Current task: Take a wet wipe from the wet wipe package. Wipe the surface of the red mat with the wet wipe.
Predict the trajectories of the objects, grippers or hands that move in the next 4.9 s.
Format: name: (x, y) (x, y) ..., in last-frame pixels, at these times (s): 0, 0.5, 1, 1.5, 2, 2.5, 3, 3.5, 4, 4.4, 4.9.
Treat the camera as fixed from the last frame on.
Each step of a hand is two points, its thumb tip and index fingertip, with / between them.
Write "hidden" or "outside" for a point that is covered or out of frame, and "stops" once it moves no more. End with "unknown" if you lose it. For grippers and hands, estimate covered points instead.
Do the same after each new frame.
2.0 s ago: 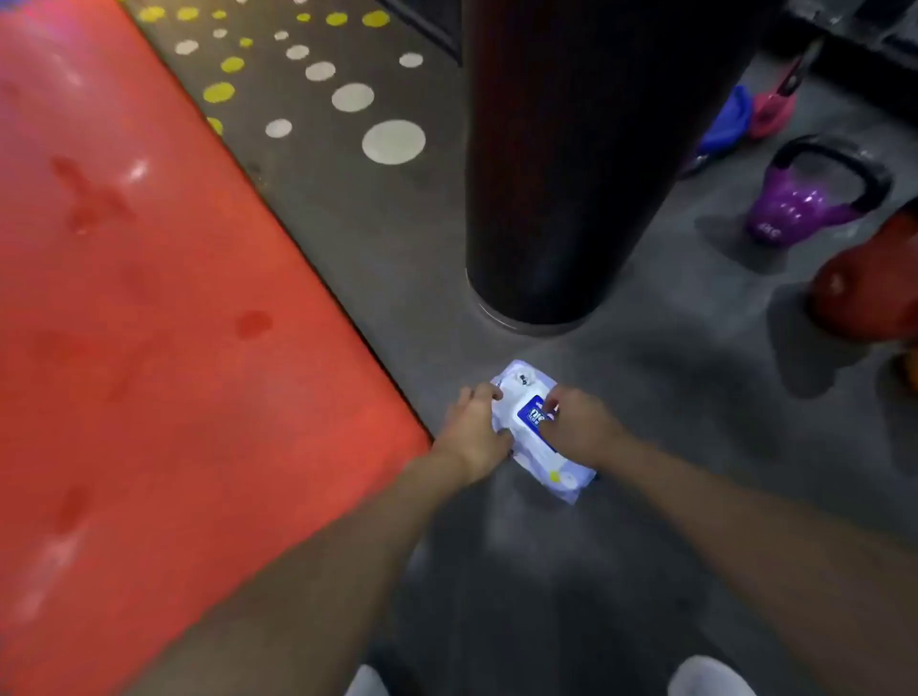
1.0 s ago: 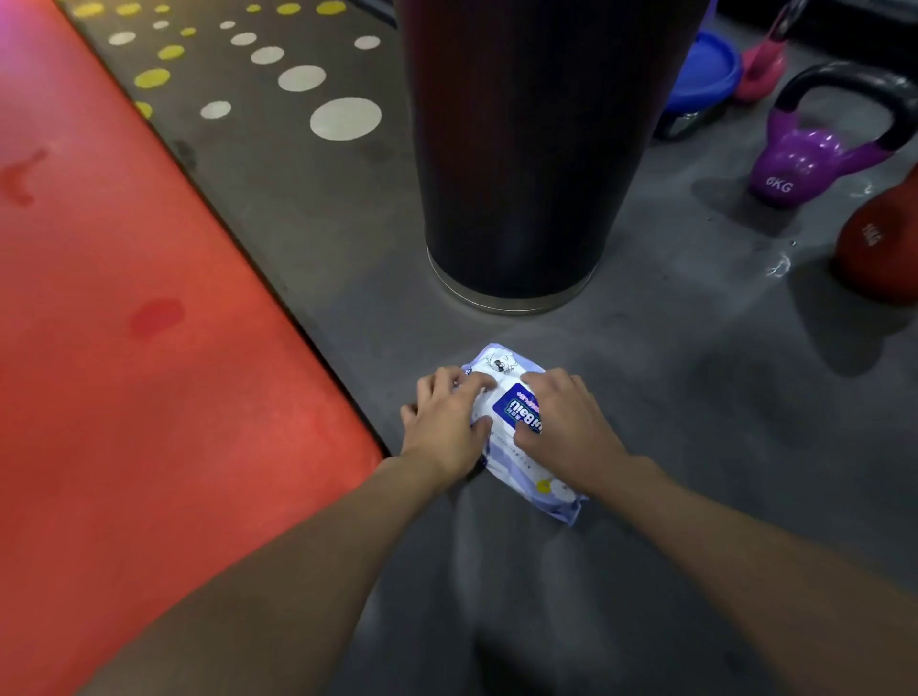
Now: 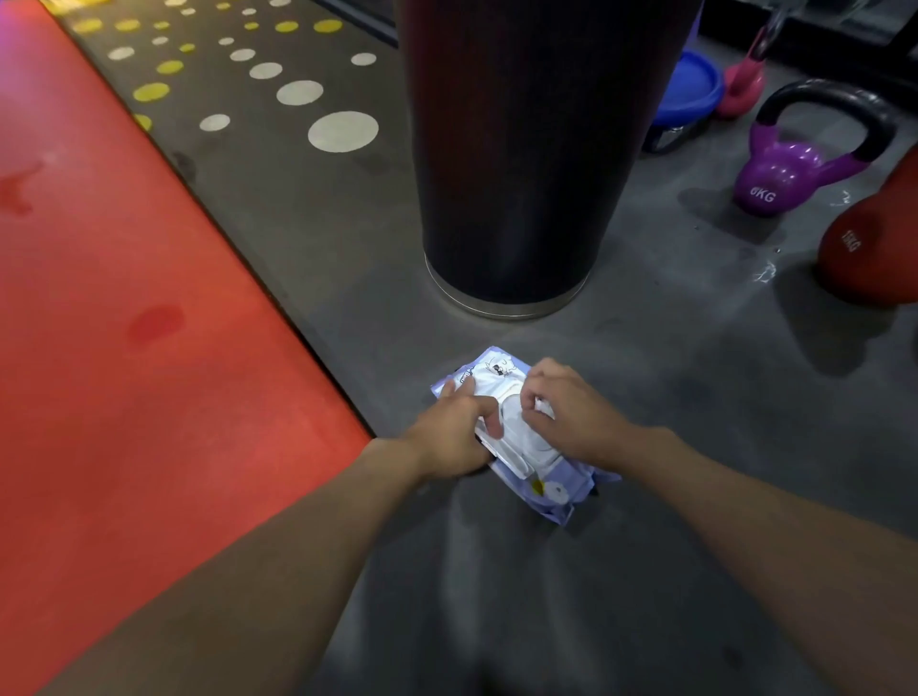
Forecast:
white wet wipe: hidden hidden hidden hidden (540, 402) (607, 423) (545, 425) (486, 426) (431, 428) (329, 425) (281, 454)
left hand: (496, 452)/(499, 438) (494, 455)/(499, 440) (494, 454)/(503, 441) (491, 450)/(498, 439) (491, 443)/(497, 438) (487, 439)/(497, 434) (501, 437)/(500, 429) (529, 418)/(484, 375) (382, 403)/(373, 369) (256, 418)/(265, 379) (246, 521)/(284, 404)
right hand: (528, 416)/(529, 421) (532, 417)/(522, 419) (530, 414)/(523, 411) (531, 409)/(523, 411) (545, 381)/(553, 394) (548, 399)/(546, 405) (551, 435)/(506, 400) (547, 426)/(525, 417) (379, 371)/(380, 380) (301, 383)/(305, 360) (293, 430)/(313, 382)

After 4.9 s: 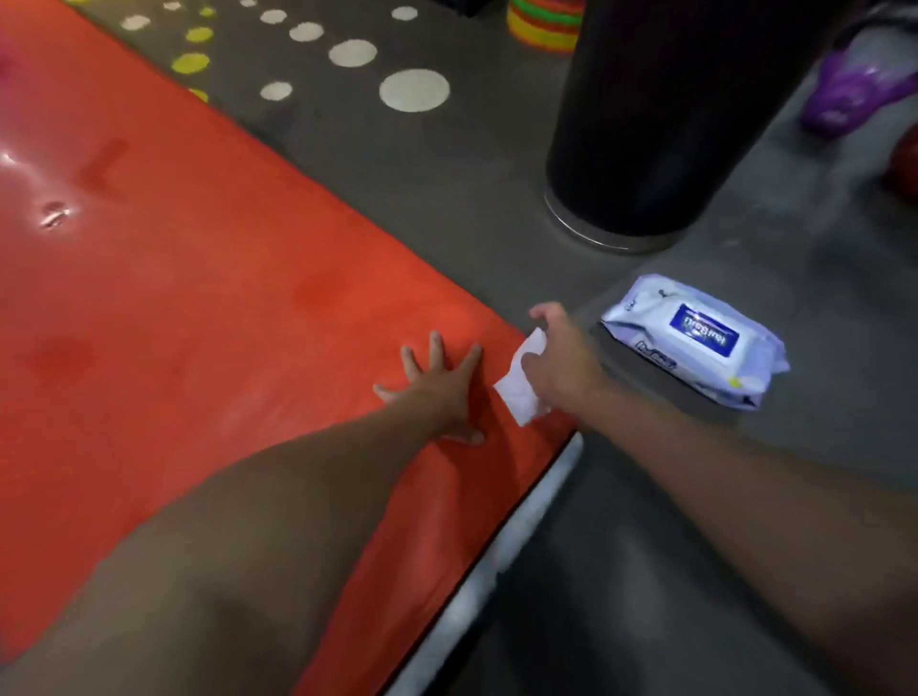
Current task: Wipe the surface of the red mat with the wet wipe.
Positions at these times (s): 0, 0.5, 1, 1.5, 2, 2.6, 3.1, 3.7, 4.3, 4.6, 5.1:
white wet wipe: (521, 382) (511, 381) (502, 380) (491, 393) (508, 385) (489, 415) (474, 399) (460, 433) (482, 416) (470, 449) (511, 425)
left hand: (483, 450)/(480, 347) (483, 419)/(483, 348) (432, 443)/(470, 352) (437, 440)/(471, 354) (435, 438)/(476, 356) (436, 437)/(477, 349) (438, 437)/(475, 352) (437, 438)/(475, 354) (443, 435)/(479, 352) (439, 443)/(485, 358) (443, 435)/(480, 347)
right hand: (537, 358)/(533, 316) (488, 360)/(488, 364) (504, 413)/(505, 374) (482, 412)/(523, 366) (498, 397)/(536, 368) (499, 438)/(502, 421) (498, 401)/(523, 359) (494, 399)/(519, 363) (498, 413)/(485, 402) (515, 436)/(491, 416) (498, 426)/(522, 414)

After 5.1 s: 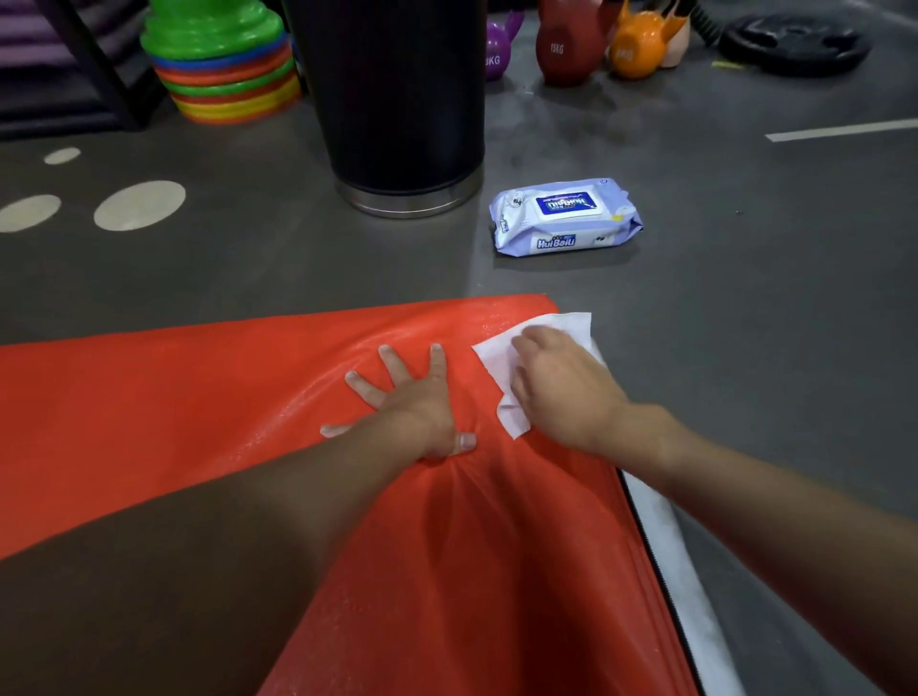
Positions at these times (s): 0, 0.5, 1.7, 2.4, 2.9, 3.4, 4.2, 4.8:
white wet wipe: (526, 364) (503, 364) (508, 338) (511, 357) (530, 378) (538, 414) (534, 540) (584, 636)
left hand: (471, 442)/(431, 340) (472, 442)/(433, 339) (473, 443)/(432, 338) (472, 444)/(432, 340) (479, 510)/(442, 384) (466, 548)/(447, 408) (468, 543)/(445, 409) outside/(467, 508)
right hand: (521, 370)/(523, 352) (479, 372)/(481, 351) (467, 320)/(482, 283) (463, 360)/(485, 315) (496, 384)/(506, 335) (490, 410)/(521, 367) (494, 555)/(509, 466) (530, 635)/(574, 536)

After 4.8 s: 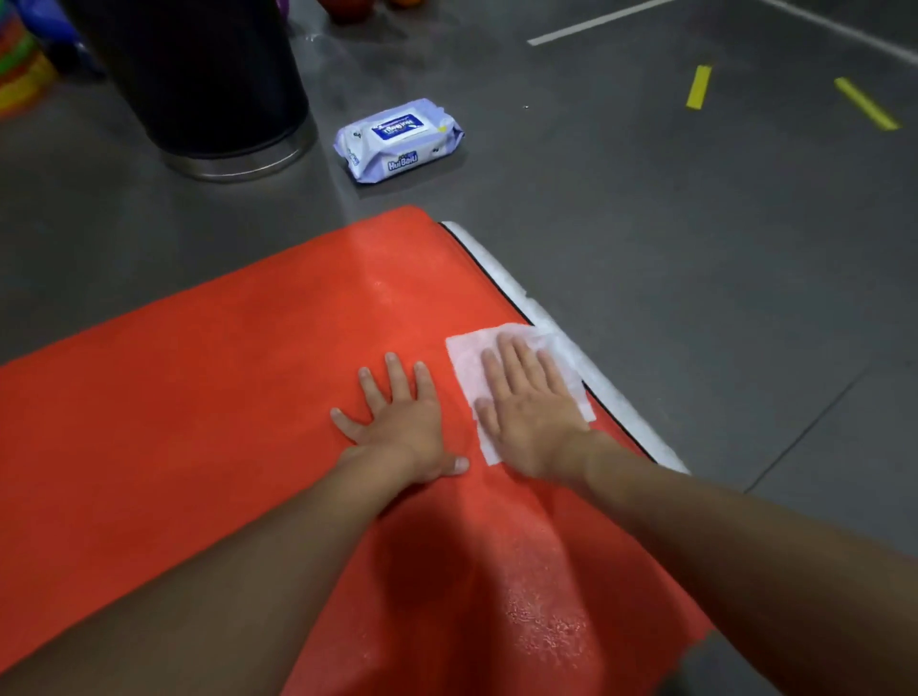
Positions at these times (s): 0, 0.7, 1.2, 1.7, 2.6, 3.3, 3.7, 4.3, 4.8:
white wet wipe: (516, 389) (569, 426) (601, 516) (657, 543) (618, 534) (559, 484) (521, 505) (505, 421) (458, 416)
left hand: (467, 467)/(417, 362) (462, 461)/(436, 392) (550, 583)/(496, 459) (554, 611)/(504, 484) (463, 614)/(411, 499) (454, 583)/(391, 474) (430, 563)/(385, 467) (418, 523)/(365, 440) (382, 414)/(332, 361)
right hand: (486, 396)/(491, 345) (543, 439)/(531, 381) (583, 561)/(550, 488) (622, 572)/(615, 504) (583, 559)/(564, 479) (520, 505)/(508, 441) (481, 529)/(471, 453) (476, 433)/(463, 381) (430, 445)/(411, 398)

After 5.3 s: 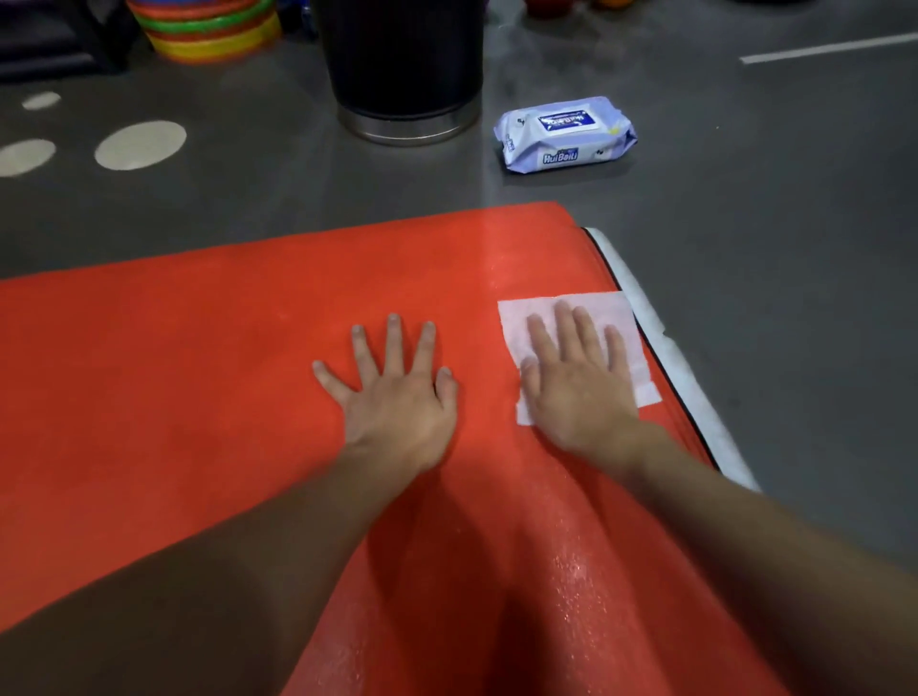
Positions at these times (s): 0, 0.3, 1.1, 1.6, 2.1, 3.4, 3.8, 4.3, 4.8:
white wet wipe: (575, 354) (557, 328) (488, 294) (507, 233) (453, 280) (485, 396) (490, 459) (561, 452) (517, 600)
left hand: (444, 366)/(425, 318) (447, 371)/(427, 322) (412, 334)/(395, 287) (412, 328)/(395, 281) (406, 330)/(396, 287) (402, 420)/(393, 362) (407, 437)/(389, 381) (416, 533)/(392, 459) (420, 580)/(396, 499)
right hand: (533, 357)/(538, 310) (515, 329)/(519, 290) (453, 304)/(448, 267) (467, 230)/(478, 202) (418, 303)/(412, 260) (440, 421)/(437, 367) (451, 507)/(433, 432) (524, 469)/(522, 408) (487, 679)/(459, 569)

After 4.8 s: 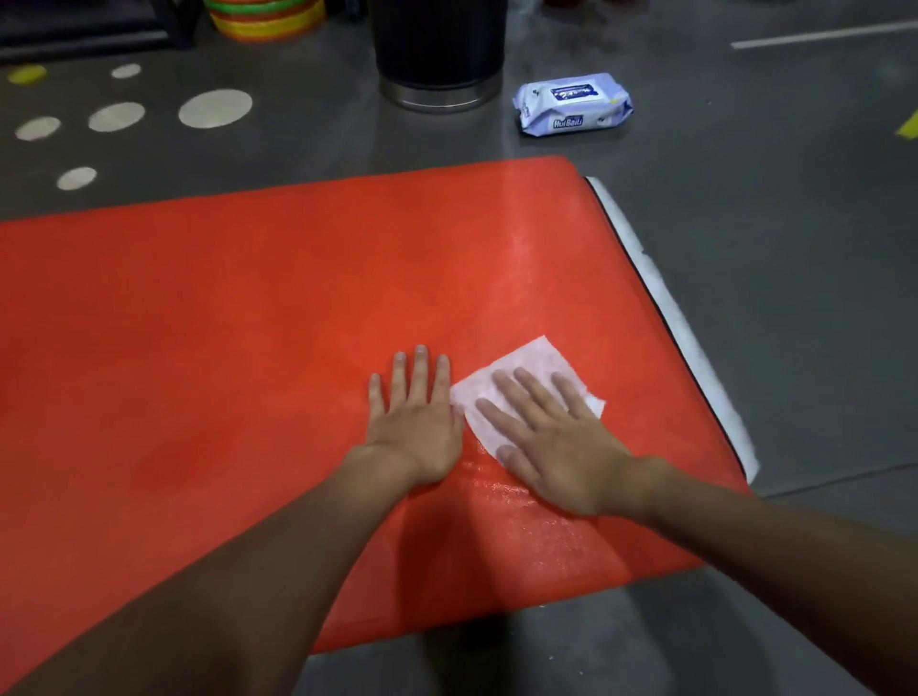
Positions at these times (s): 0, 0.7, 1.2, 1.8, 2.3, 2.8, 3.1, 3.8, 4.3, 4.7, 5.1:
white wet wipe: (525, 403) (571, 480) (577, 513) (578, 548) (568, 515) (537, 491) (551, 466) (536, 420) (507, 400) (514, 344) (514, 328)
left hand: (457, 398)/(440, 351) (460, 444)/(444, 389) (464, 452)/(448, 396) (436, 445)/(417, 394) (436, 446)/(417, 395) (428, 446)/(416, 394) (425, 430)/(419, 385) (398, 402)/(379, 360) (399, 400)/(377, 352) (420, 388)/(392, 298) (414, 391)/(401, 298)
right hand: (504, 442)/(484, 393) (557, 523)/(533, 469) (540, 572)/(548, 504) (540, 636)/(530, 521) (508, 543)/(518, 476) (474, 509)/(494, 450) (490, 462)/(508, 405) (473, 410)/(493, 359) (451, 414)/(447, 368) (467, 338)/(474, 300) (471, 317)/(489, 288)

